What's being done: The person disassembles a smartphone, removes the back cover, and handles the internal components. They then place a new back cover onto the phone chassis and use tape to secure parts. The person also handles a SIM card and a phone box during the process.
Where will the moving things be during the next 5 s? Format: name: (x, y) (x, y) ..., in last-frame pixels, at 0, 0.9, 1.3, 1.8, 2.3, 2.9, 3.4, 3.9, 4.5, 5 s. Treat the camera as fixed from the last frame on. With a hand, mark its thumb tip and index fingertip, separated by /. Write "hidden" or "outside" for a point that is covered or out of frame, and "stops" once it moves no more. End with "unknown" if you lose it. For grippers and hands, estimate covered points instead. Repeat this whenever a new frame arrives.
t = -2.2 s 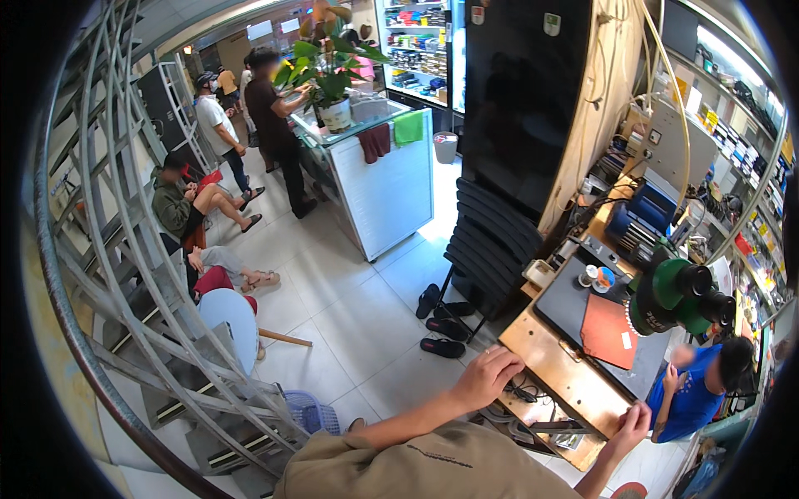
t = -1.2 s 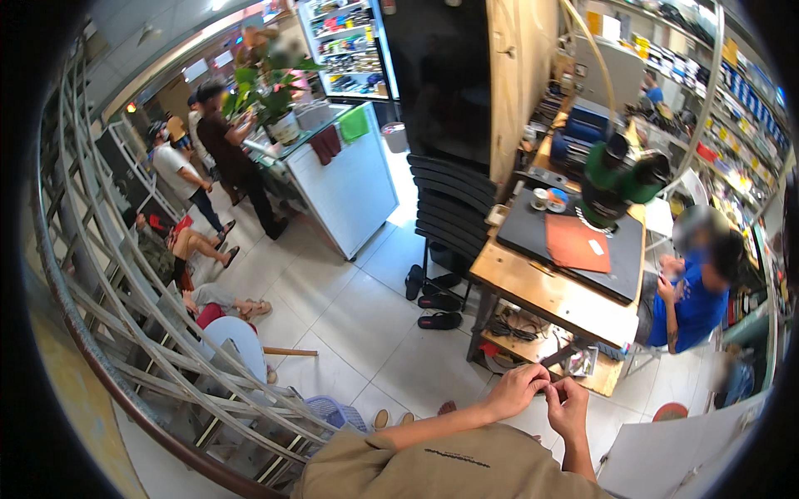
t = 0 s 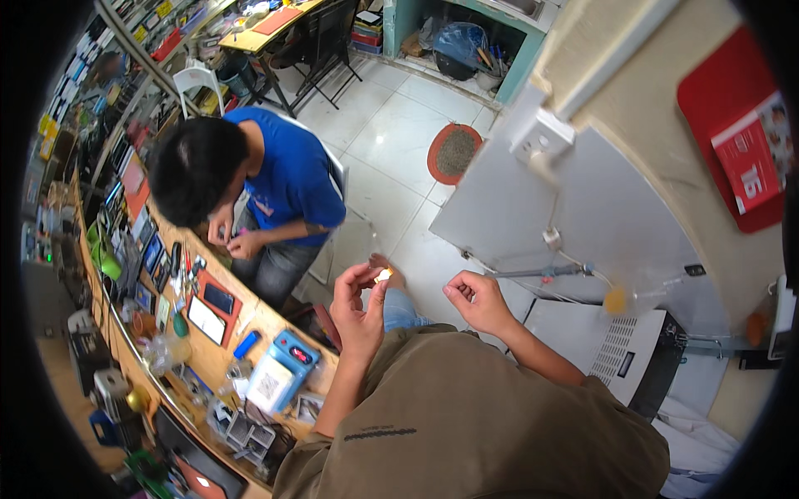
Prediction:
small orange flex cable: (385, 274) (277, 130) (276, 103) (268, 70) (199, 73) (177, 110) (166, 104) (157, 141) (159, 184) (150, 232)
left hand: (384, 282)/(365, 264) (279, 131)/(261, 132) (275, 105)/(262, 105) (266, 71)/(256, 72) (199, 73)/(190, 75) (180, 109)/(169, 118) (171, 103)/(159, 109) (161, 139)/(152, 147) (159, 182)/(158, 187) (149, 232)/(151, 232)
right hand: (444, 288)/(449, 291) (398, 177)/(399, 179) (387, 117)/(391, 120) (390, 112)/(392, 116) (359, 96)/(363, 98) (272, 94)/(275, 95) (241, 117)/(244, 118) (182, 133)/(185, 135) (157, 185)/(162, 183) (149, 224)/(153, 225)

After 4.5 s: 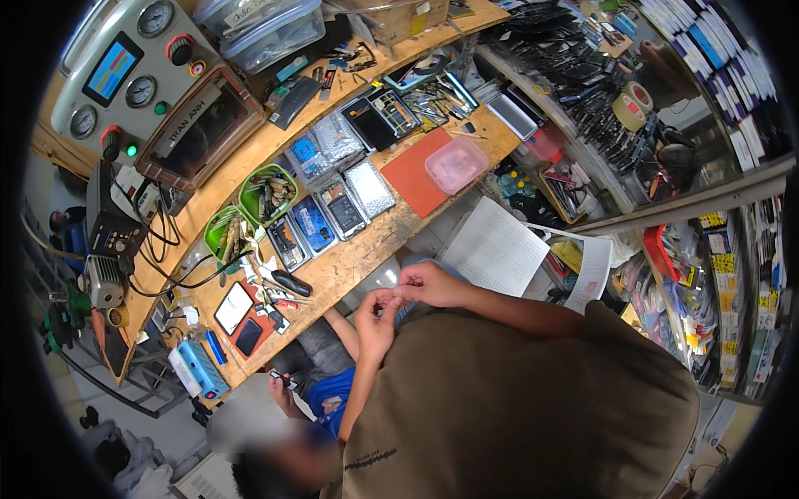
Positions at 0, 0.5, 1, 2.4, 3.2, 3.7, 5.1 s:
small orange flex cable: (397, 293) (334, 259) hidden hidden hidden hidden hidden
pink plastic lidded box: (456, 165) (456, 165) (456, 165) (444, 169) (438, 190) (432, 193) (632, 353)
left hand: (398, 297)/(392, 292) (334, 257)/(333, 262) (343, 277)/(345, 277) (364, 290)/(363, 290) (415, 180)/(413, 177) (403, 187)/(398, 187) (499, 260)/(495, 258)
right hand: (395, 292)/(401, 295) (372, 220)/(374, 220) (376, 165)/(391, 143) (462, 187)/(435, 147) (450, 186)/(463, 187) (435, 189)/(449, 189) (619, 372)/(612, 363)

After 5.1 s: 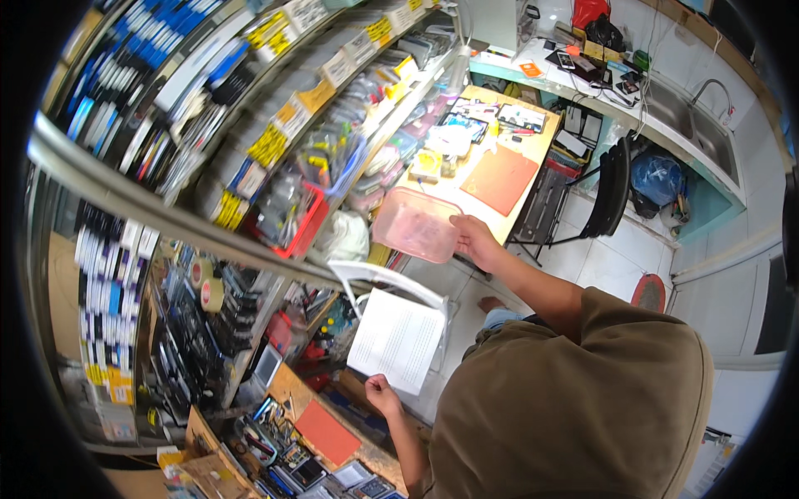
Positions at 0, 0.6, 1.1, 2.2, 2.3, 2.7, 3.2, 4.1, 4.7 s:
pink plastic lidded box: (416, 225) (485, 213) (486, 213) (486, 200) (486, 199) (489, 193) (485, 193) (496, 192) (488, 200)
left hand: (380, 373)/(380, 377) (437, 412)/(435, 414) (423, 365)/(421, 367) (430, 367)/(427, 368) (430, 372)/(426, 372) (452, 390)/(451, 391) (456, 376)/(456, 377) (457, 382)/(457, 386) (450, 387)/(450, 392)
right hand: (449, 218)/(448, 218) (504, 217)/(511, 218) (500, 218)/(515, 218) (499, 207)/(505, 209) (499, 207)/(504, 208) (505, 201)/(510, 204) (498, 197)/(503, 201) (515, 189)/(510, 193) (506, 200)/(509, 204)

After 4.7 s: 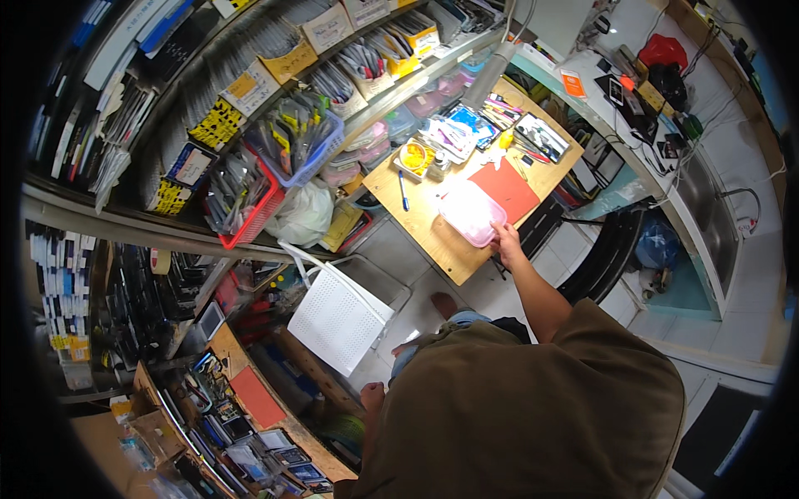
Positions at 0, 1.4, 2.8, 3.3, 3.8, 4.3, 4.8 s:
left hand: (379, 381)/(378, 385) (408, 442)/(414, 447) (354, 420)/(359, 421) (378, 442)/(383, 438) (368, 419)/(380, 417) (365, 403)/(373, 403) (361, 385)/(365, 381)
right hand: (491, 220)/(493, 222) (423, 106)/(428, 114) (336, 325)/(332, 322) (342, 374)/(341, 370) (294, 348)/(300, 345) (286, 338)/(289, 330) (289, 338)/(295, 334)

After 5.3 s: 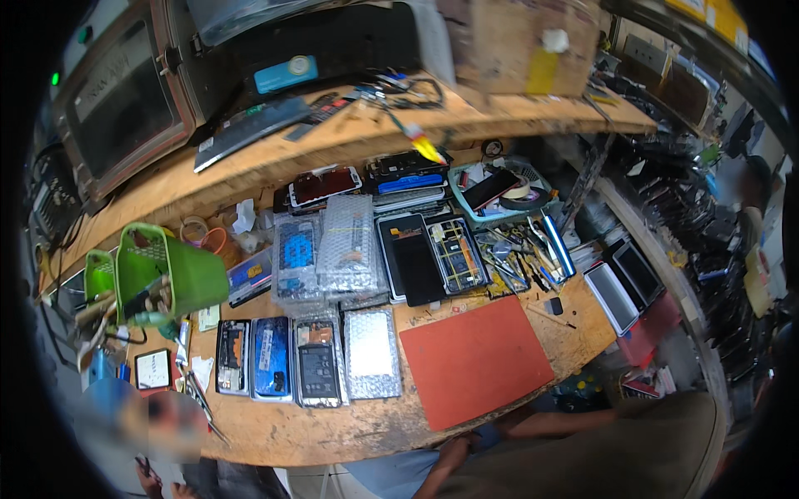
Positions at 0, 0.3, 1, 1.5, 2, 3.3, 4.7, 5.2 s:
phone chassis with yellow rubber bands: (456, 254) (456, 254) (456, 254) (456, 254) (456, 254) (456, 254) (456, 254) (460, 223)
black phone display panel: (415, 262) (415, 262) (415, 262) (415, 262) (415, 262) (415, 262) (518, 246) (520, 254)
left hand: (479, 447)/(476, 445) (467, 437)/(459, 435) (484, 430)/(475, 429) (493, 437)/(488, 436) (407, 395)/(396, 383) (416, 301)/(380, 269) (450, 253)/(429, 244) (461, 230)/(417, 199)

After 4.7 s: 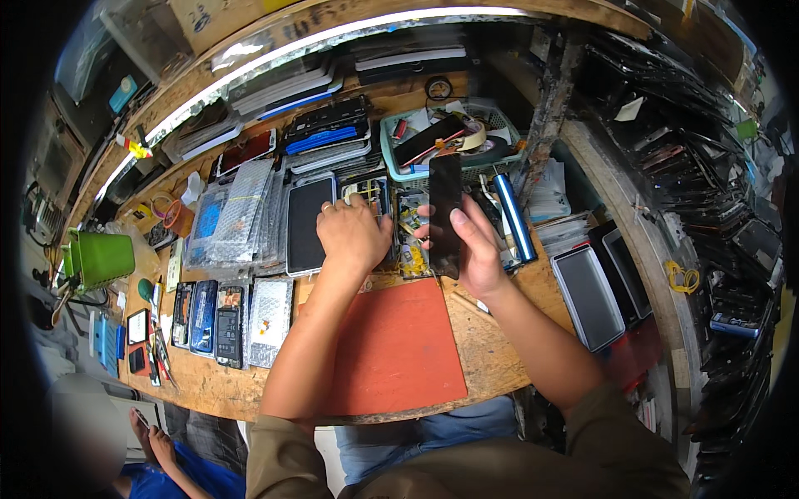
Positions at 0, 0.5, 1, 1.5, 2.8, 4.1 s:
phone chassis with yellow rubber bands: (366, 197) (359, 186) (357, 345) (323, 367) (328, 378) (349, 409)
black phone display panel: (444, 215) (439, 228) (424, 230) (383, 315) (389, 317) (380, 323)
left hand: (378, 218)/(352, 207) (375, 192)/(322, 158) (370, 362)/(328, 314) (342, 371)/(289, 347) (326, 377)/(291, 361) (345, 348)/(350, 345)
right hand: (457, 208)/(436, 190) (473, 217)/(413, 211) (433, 242)/(412, 204) (408, 339)/(394, 296) (420, 331)/(397, 279) (424, 274)/(381, 258)

